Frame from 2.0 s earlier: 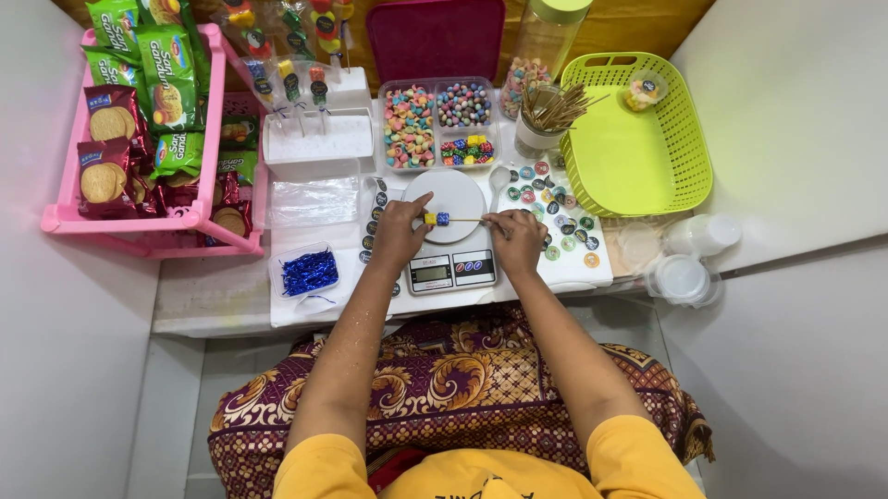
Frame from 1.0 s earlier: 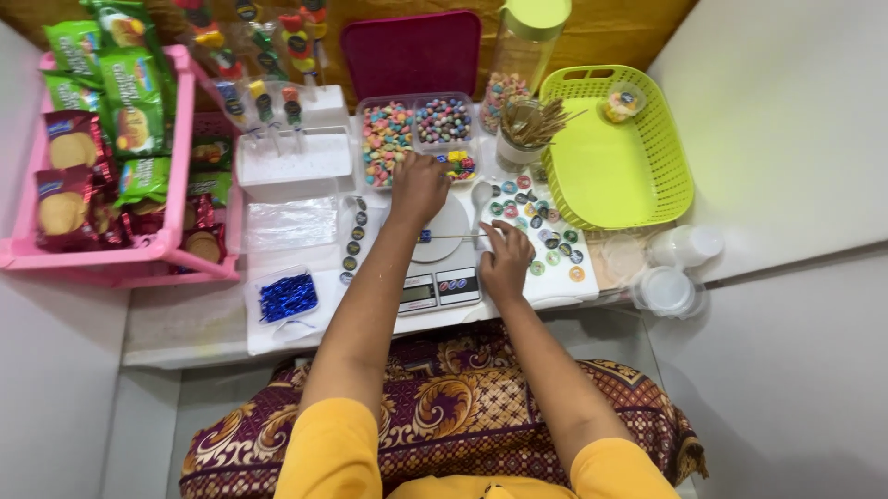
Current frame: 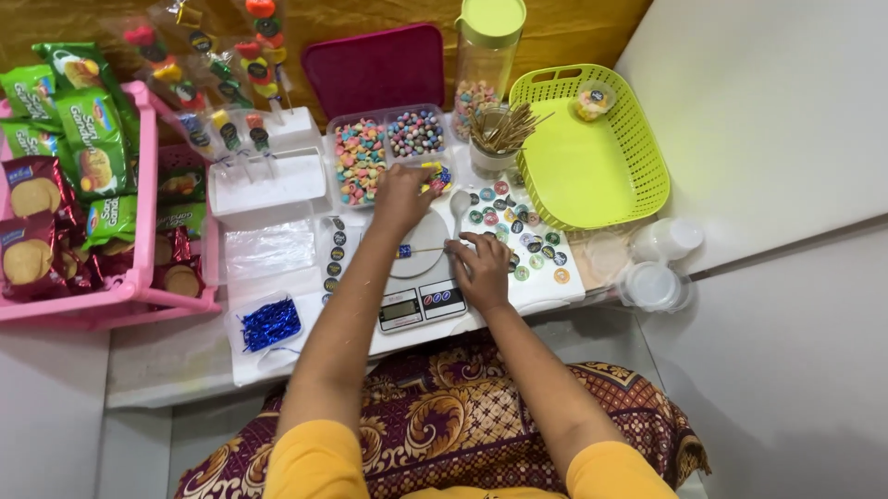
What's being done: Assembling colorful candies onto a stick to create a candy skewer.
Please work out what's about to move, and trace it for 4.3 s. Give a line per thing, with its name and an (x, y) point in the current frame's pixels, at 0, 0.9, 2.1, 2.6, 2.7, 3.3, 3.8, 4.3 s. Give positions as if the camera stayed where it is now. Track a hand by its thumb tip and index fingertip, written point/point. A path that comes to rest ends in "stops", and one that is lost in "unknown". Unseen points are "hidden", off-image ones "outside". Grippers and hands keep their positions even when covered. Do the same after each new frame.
left hand: (433, 195)/(432, 175) (369, 267)/(376, 253) (369, 266)/(375, 249) (370, 264)/(374, 249) (372, 266)/(375, 251) (382, 271)/(379, 244) (378, 274)/(379, 258) (381, 274)/(379, 263)

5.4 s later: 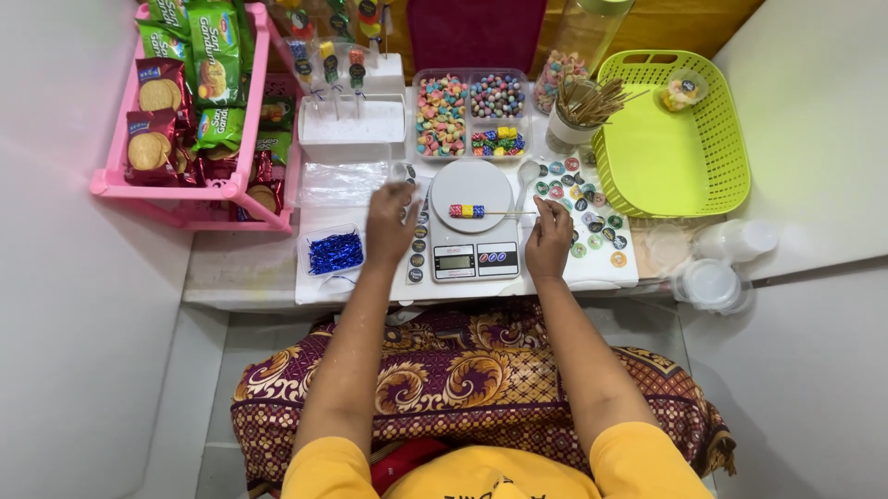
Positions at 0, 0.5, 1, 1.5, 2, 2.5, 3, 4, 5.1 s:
wooden skewer with cube candies: (480, 212) (480, 212) (480, 212) (488, 203) (481, 205) (483, 206) (483, 209) (481, 205) (452, 210)
red cube candy: (457, 211) (457, 211) (457, 211) (456, 209) (459, 208) (460, 212) (461, 206) (457, 192) (426, 193)
small clear plastic bag: hidden (343, 170) (338, 117) (393, 180) (444, 186) (424, 202) (416, 190) (402, 175) (435, 195)
left hand: (416, 201)/(419, 188) (360, 187)/(369, 177) (360, 131)/(347, 133) (401, 165)/(395, 173) (440, 210)/(428, 174) (455, 216)/(445, 221) (448, 206)/(428, 198) (423, 182)/(408, 189) (463, 212)/(445, 198)
right hand: (540, 219)/(533, 196) (535, 217)/(529, 198) (532, 215)/(531, 199) (545, 178)/(540, 171) (488, 192)/(484, 199) (499, 198)/(492, 189) (517, 212)/(510, 205) (507, 219)/(501, 216) (477, 232)/(478, 219)

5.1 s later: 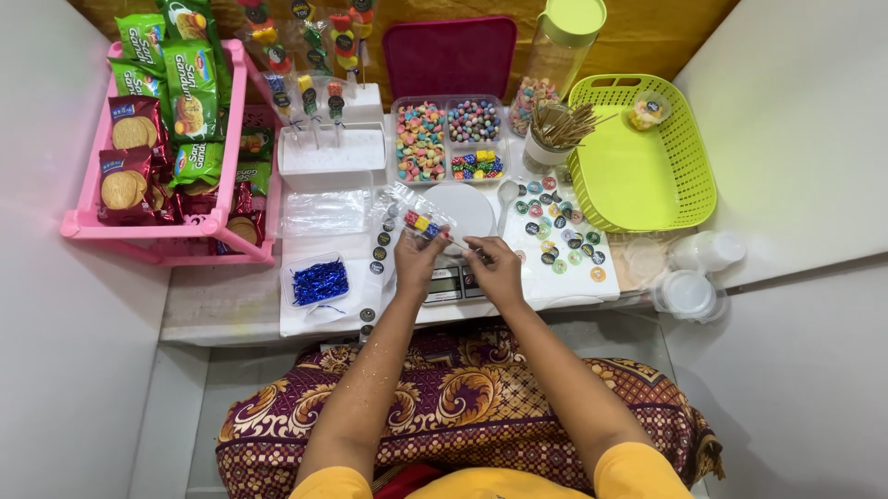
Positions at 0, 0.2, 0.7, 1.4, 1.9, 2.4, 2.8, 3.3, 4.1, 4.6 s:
wooden skewer with cube candies: (437, 233) (431, 231) (427, 225) (422, 222) (448, 230) (461, 219) (458, 221) (435, 217) (440, 215) (444, 215)
red cube candy: (411, 218) (406, 213) (401, 207) (398, 201) (446, 201) (472, 193) (460, 194) (431, 185) (435, 181) (440, 179)
small clear plastic bag: (419, 219) (413, 217) (414, 214) (411, 211) (446, 218) (465, 209) (459, 211) (433, 203) (437, 201) (441, 200)
left hand: (448, 234)/(429, 221) (441, 231)/(423, 219) (452, 238)/(434, 220) (425, 222)/(438, 221) (448, 239)/(453, 243) (444, 243)/(445, 236) (450, 246)/(453, 239) (435, 234)/(441, 230) (440, 233)/(434, 228) (447, 233)/(453, 235)
right hand: (462, 253)/(463, 241) (469, 260)/(470, 254) (466, 254)/(466, 253) (455, 257)/(456, 255) (446, 230)/(445, 227) (461, 216)/(466, 212) (457, 220)/(460, 212) (445, 236)/(456, 219) (440, 251)/(446, 232) (446, 248)/(449, 229)

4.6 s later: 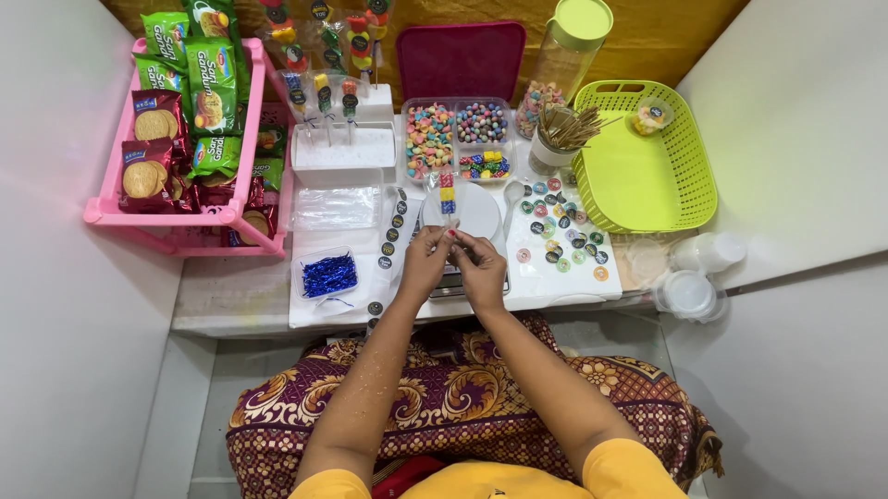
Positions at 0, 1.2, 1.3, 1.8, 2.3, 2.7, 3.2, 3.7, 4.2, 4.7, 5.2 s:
wooden skewer with cube candies: (450, 215) (463, 229) (466, 231) (444, 221) (454, 225) (449, 229) (455, 229) (447, 227) (442, 240) stops
red cube candy: (447, 180) (479, 209) (481, 210) (452, 193) (454, 193) (448, 198) (455, 200) (450, 197) (442, 213) stops
small clear plastic bag: (447, 201) (471, 219) (473, 221) (448, 208) (454, 211) (448, 215) (455, 215) (449, 212) (441, 225) (446, 227) (448, 228)
left hand: (452, 233)/(458, 235) (452, 240)/(456, 255) (456, 241)/(461, 254) (442, 234)/(453, 248) (448, 238)/(461, 237) (451, 241)/(456, 241) (447, 241)/(458, 240) (450, 238)/(455, 240) (440, 247)/(449, 255) (446, 250)/(453, 258) (448, 252)/(455, 259)
right hand: (451, 247)/(454, 229) (485, 181)/(474, 177) (466, 191)/(465, 190) (441, 238)/(445, 230) (450, 235)/(455, 239) (448, 234)/(447, 234) (453, 238)/(457, 241) (447, 238)/(459, 224) (333, 283)/(330, 281) (340, 274)/(340, 275) (340, 269)/(336, 268)

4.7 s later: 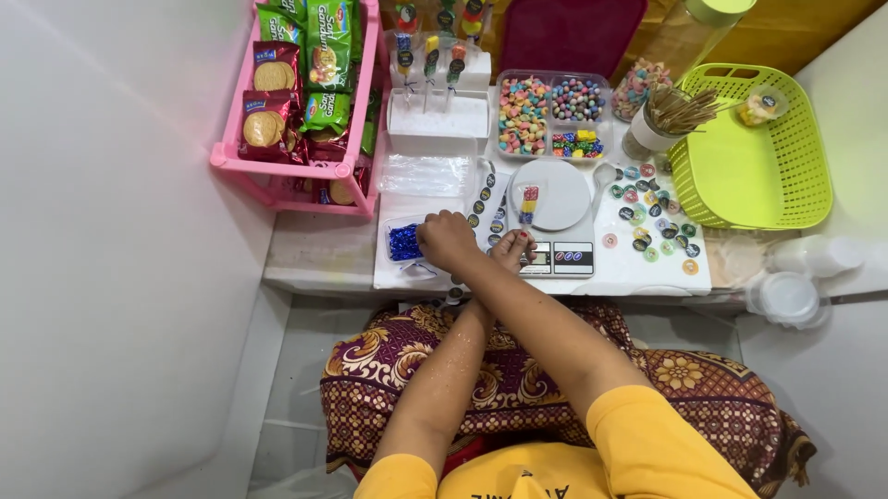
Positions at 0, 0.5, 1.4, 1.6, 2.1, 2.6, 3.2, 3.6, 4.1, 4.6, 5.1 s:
wooden skewer with cube candies: (526, 222) (528, 223) (517, 204) (525, 208) (523, 210) (524, 208) (526, 206) (528, 207) (527, 201) (536, 197) (539, 194)
red cube candy: (531, 194) (532, 196) (523, 175) (533, 178) (531, 182) (531, 179) (531, 179) (535, 180) (534, 172) (543, 165) (542, 162)
small clear plastic bag: (529, 207) (530, 208) (519, 189) (529, 192) (527, 196) (527, 193) (529, 192) (531, 193) (530, 185) (540, 180) (541, 177)
blue twist tie: hidden (422, 240) (575, 167) (549, 209) (526, 223) (526, 221) (519, 216) (515, 219) (521, 215) (535, 214) (539, 205)
left hand: (526, 230)/(532, 238) (527, 232)/(533, 240) (517, 219)/(511, 213) (523, 223)/(519, 220) (521, 224)/(514, 217) (518, 222)/(509, 218) (517, 227)/(511, 221) (518, 219)/(510, 222) (510, 208)/(511, 214) (520, 200)/(523, 210) (524, 194)/(532, 203)
right hand: (425, 241)/(425, 243) (427, 237)/(423, 235) (580, 173)/(573, 163) (556, 214)/(552, 207) (537, 234)/(532, 222) (530, 229)/(533, 221) (526, 224)/(522, 209) (524, 226)/(522, 214) (535, 220)/(534, 218) (544, 217)/(539, 219) (543, 209)/(540, 206)

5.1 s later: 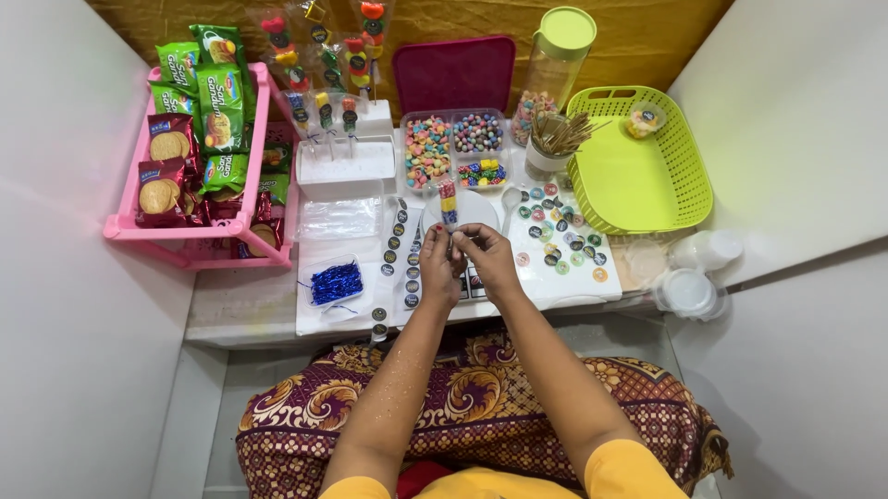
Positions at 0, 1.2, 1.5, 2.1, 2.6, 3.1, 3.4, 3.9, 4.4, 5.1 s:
wooden skewer with cube candies: (450, 222) (448, 226) (449, 227) (464, 226) (462, 225) (470, 227) (474, 228) (458, 223) (461, 224) (465, 225)
red cube candy: (447, 191) (447, 197) (449, 198) (467, 198) (464, 197) (475, 199) (480, 200) (458, 191) stops
small clear plastic bag: (448, 205) (447, 211) (449, 212) (465, 210) (463, 210) (472, 212) (478, 213) (458, 205) stops
blue twist tie: (451, 231) (448, 234) (451, 235) (462, 240) (462, 238) (468, 240) (471, 241) (460, 236) stops
left hand: (437, 223)/(446, 230) (443, 223)/(440, 225) (449, 226)/(445, 229) (464, 242)/(463, 235) (459, 241)/(460, 232) (466, 243)/(466, 234) (467, 242)/(467, 232) (454, 237)/(454, 228) (457, 235)/(457, 228) (461, 236)/(461, 229)
right hand: (452, 235)/(450, 233) (455, 238)/(455, 237) (456, 235)/(456, 235) (467, 237)/(469, 234) (463, 240)/(465, 230) (472, 235)/(471, 244) (478, 234)/(474, 238) (463, 243)/(462, 232) (468, 233)/(467, 231) (472, 231)/(471, 234)

